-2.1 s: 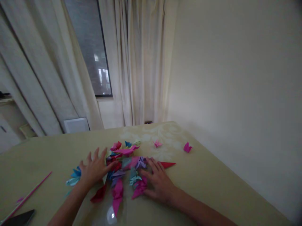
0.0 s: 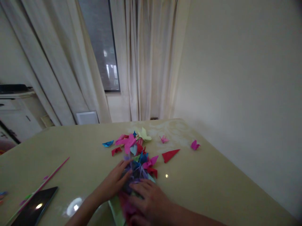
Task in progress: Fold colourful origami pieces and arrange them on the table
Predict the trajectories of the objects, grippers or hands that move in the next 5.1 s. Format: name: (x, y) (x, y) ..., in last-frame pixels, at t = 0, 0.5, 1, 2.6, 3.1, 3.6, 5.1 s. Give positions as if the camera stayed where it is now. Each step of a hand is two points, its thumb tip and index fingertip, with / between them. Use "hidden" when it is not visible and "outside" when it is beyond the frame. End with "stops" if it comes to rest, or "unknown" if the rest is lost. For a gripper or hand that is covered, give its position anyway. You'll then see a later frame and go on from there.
pink paper plane: (128, 210) (137, 195) (137, 195) (137, 195) (145, 201) hidden (134, 182)
light green paper pinwheel: (143, 135) (143, 135) (143, 135) (143, 135) (143, 135) (131, 133) (150, 170)
magenta paper pinwheel: (127, 143) (127, 143) (127, 143) (127, 143) (127, 143) (122, 144) (101, 179)
purple paper plane: (122, 183) (134, 172) (132, 172) stops
light green paper plane: (117, 212) (117, 212) (117, 212) (117, 212) (114, 193) (121, 197) hidden
magenta paper tulip: (195, 146) (195, 146) (195, 146) (195, 146) (181, 144) hidden hidden
left hand: (131, 169)/(134, 160) (129, 169)/(132, 167) (128, 166)/(130, 166) (123, 163)/(125, 163) (139, 221)/(144, 198) (168, 191)/(165, 178) (149, 202)/(160, 193)
right hand: (131, 219)/(129, 201) (155, 187)/(149, 177) (151, 199)/(147, 173) (156, 181)/(156, 158) (175, 143)/(175, 138) (130, 140)/(130, 137) (145, 144)/(145, 140)

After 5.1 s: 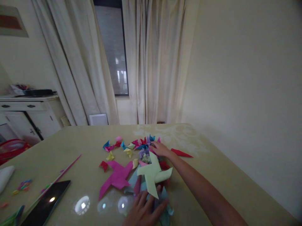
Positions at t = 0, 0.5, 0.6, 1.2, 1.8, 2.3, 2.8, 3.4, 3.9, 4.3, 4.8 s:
pink paper plane: (138, 184) (139, 186) (139, 186) (139, 186) (131, 166) hidden hidden hidden (147, 171) (146, 168) hidden
light green paper pinwheel: (154, 174) (160, 171) (160, 171) (156, 161) (138, 154) (149, 150) (146, 143) (133, 145) (131, 141) stops
magenta paper pinwheel: (117, 176) (117, 176) (117, 176) (114, 192) (143, 188) (143, 172) (147, 177) (172, 188) hidden hidden hidden
purple paper plane: (136, 172) (136, 172) (136, 172) (136, 172) (136, 172) (136, 172) (136, 172) (136, 172) (136, 172) (126, 169) (146, 159)
light blue paper plane: hidden (136, 179) (136, 179) (136, 179) (136, 179) (136, 179) (136, 179) (136, 179) (157, 174) hidden hidden
left hand: (152, 208)/(164, 199) (143, 164)/(143, 159) (137, 157)/(137, 153) (128, 161)/(128, 155) (151, 221)/(152, 189) (147, 153)/(144, 143) (131, 173)/(129, 159) (159, 188)/(163, 168) (133, 166)/(132, 152) (120, 213)/(118, 179) (146, 148)/(147, 140)
right hand: (150, 147)/(150, 143) (168, 164)/(165, 150) (167, 174)/(163, 155) (151, 179)/(149, 157) (136, 163)/(135, 146) (158, 179)/(156, 155) (150, 159)/(146, 147) (146, 154)/(139, 147) (153, 165)/(154, 150) (138, 156)/(137, 143) (171, 150)/(172, 144)

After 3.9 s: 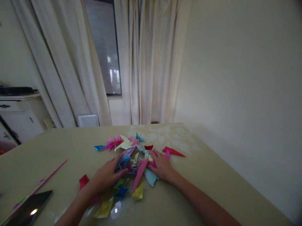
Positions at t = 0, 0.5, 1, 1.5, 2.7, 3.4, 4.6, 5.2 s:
pink paper plane: (140, 173) (139, 170) hidden hidden (121, 189) (122, 216) (155, 206) (155, 208)
light green paper pinwheel: (125, 143) (125, 143) (122, 143) (120, 159) (131, 160) hidden (130, 140) (130, 140)
purple paper plane: (129, 153) (118, 173) (138, 162) (138, 162) (145, 158) (116, 167) (87, 177) (87, 177)
light blue paper plane: (151, 176) hidden hidden hidden hidden hidden hidden (130, 164)
magenta paper tulip: (128, 211) (128, 211) (128, 211) (128, 211) (128, 211) hidden (165, 194) (172, 194)
light blue paper crane: hidden hidden (146, 179) (146, 179) hidden hidden (156, 176) (157, 170)
left hand: (126, 169)/(125, 154) (111, 222)/(109, 184) (140, 150)/(141, 140) (120, 166)/(120, 157) (130, 166)/(128, 155) (150, 177)/(152, 162) (136, 167)/(135, 158) (114, 169)/(115, 152)
right hand: (147, 166)/(148, 151) (131, 158)/(130, 145) (165, 150)/(166, 143) unknown

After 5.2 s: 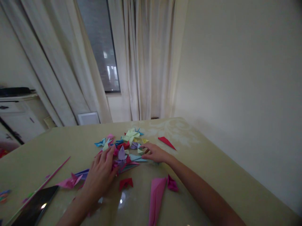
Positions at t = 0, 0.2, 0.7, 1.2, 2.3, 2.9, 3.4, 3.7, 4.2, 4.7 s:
pink paper plane: (157, 198) (157, 198) (162, 206) (144, 211) stops
magenta paper pinwheel: (109, 171) (104, 178) stops
magenta paper tulip: (172, 185) (172, 185) (183, 172) hidden (176, 140) stops
light blue paper crane: (158, 163) (158, 161) (158, 161) (158, 161) (160, 167) (202, 165) (196, 179) stops
red paper tulip: hidden (134, 156) (134, 156) (134, 156) (134, 156) (145, 160) (157, 165) (164, 139) (178, 133) (180, 135)
light green paper tulip: hidden (140, 152) (140, 152) (140, 152) (140, 152) (140, 152) (140, 152) (140, 151) (141, 149) (179, 138)
left hand: (116, 163)/(116, 148) (141, 190)/(142, 176) (155, 215)/(159, 212) (127, 163)/(131, 156) (156, 168)/(159, 171) (134, 156)/(136, 153) (152, 169)/(159, 158) (141, 157)/(145, 149) (139, 152)/(142, 153) (148, 145)/(149, 141)
right hand: (143, 156)/(141, 146) (153, 155)/(153, 149) (181, 167)/(175, 164) (166, 134)/(166, 132) (209, 177)/(197, 165) (200, 168)/(201, 168) (158, 162)/(157, 161) (164, 140)/(165, 141) (175, 133)/(175, 132) (175, 138)/(174, 139)

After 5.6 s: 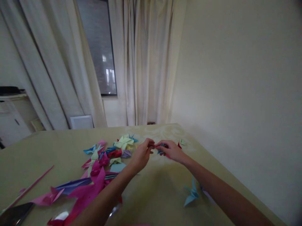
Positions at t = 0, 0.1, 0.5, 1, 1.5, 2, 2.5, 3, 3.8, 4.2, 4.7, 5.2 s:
red paper plane: (159, 151) (159, 151) (159, 151) (159, 151) (159, 151) (159, 151) (159, 151) (160, 160) (162, 171) (155, 186) (146, 188) (143, 169)
purple paper crane: (126, 154) (126, 154) hidden hidden hidden (142, 165) (185, 184) (182, 180) stops
light blue paper tulip: (161, 150) (165, 148) (174, 153) stops
pale yellow paper tulip: hidden hidden hidden (155, 155) (168, 145) stops
yellow paper tulip: hidden hidden hidden (139, 152) (136, 153) (136, 153) (141, 153) (155, 153) (183, 151) (182, 152) (179, 153) (179, 153)
left hand: (150, 146)/(154, 145) (147, 147)/(149, 144) (141, 156)/(140, 155) (138, 154)/(140, 152) (130, 158)/(129, 154) (137, 166)/(139, 167) (142, 155)/(142, 150) (154, 155)/(153, 154) (158, 173)/(162, 170) (155, 183)/(155, 185) (143, 191)/(144, 187) (146, 177)/(146, 182)
right hand: (155, 147)/(154, 148) (161, 144)/(161, 145) (172, 145)/(172, 144) (153, 155)/(153, 155) (149, 153)/(149, 151) (141, 168)/(141, 163) (186, 185)/(183, 180) (154, 161)/(151, 151) (184, 153)/(183, 151) (172, 144)/(169, 143) (152, 194)/(151, 185) (146, 170)/(147, 170)

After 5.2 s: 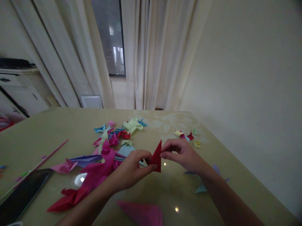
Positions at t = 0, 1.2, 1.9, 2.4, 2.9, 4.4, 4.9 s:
red paper plane: (157, 158) (169, 163) (163, 171) hidden hidden (152, 204) (152, 204)
pink paper plane: (144, 213) (164, 186) (166, 189) (165, 180) (151, 186) (155, 211) (155, 211)
small magenta paper pinwheel: (110, 143) (110, 143) (110, 143) (110, 143) (110, 143) (153, 143) (157, 145)
left hand: (158, 164)/(156, 168) (155, 177)/(154, 181) (152, 181)/(151, 186) (154, 172)/(156, 175) (128, 168)/(131, 158) (130, 134)/(132, 135) (137, 133)/(136, 128)
right hand: (158, 158)/(160, 157) (171, 159)/(167, 155) (164, 176)/(163, 171) (165, 177)/(157, 169) (158, 185)/(159, 187) (161, 149)/(159, 145) (164, 147)/(164, 145)

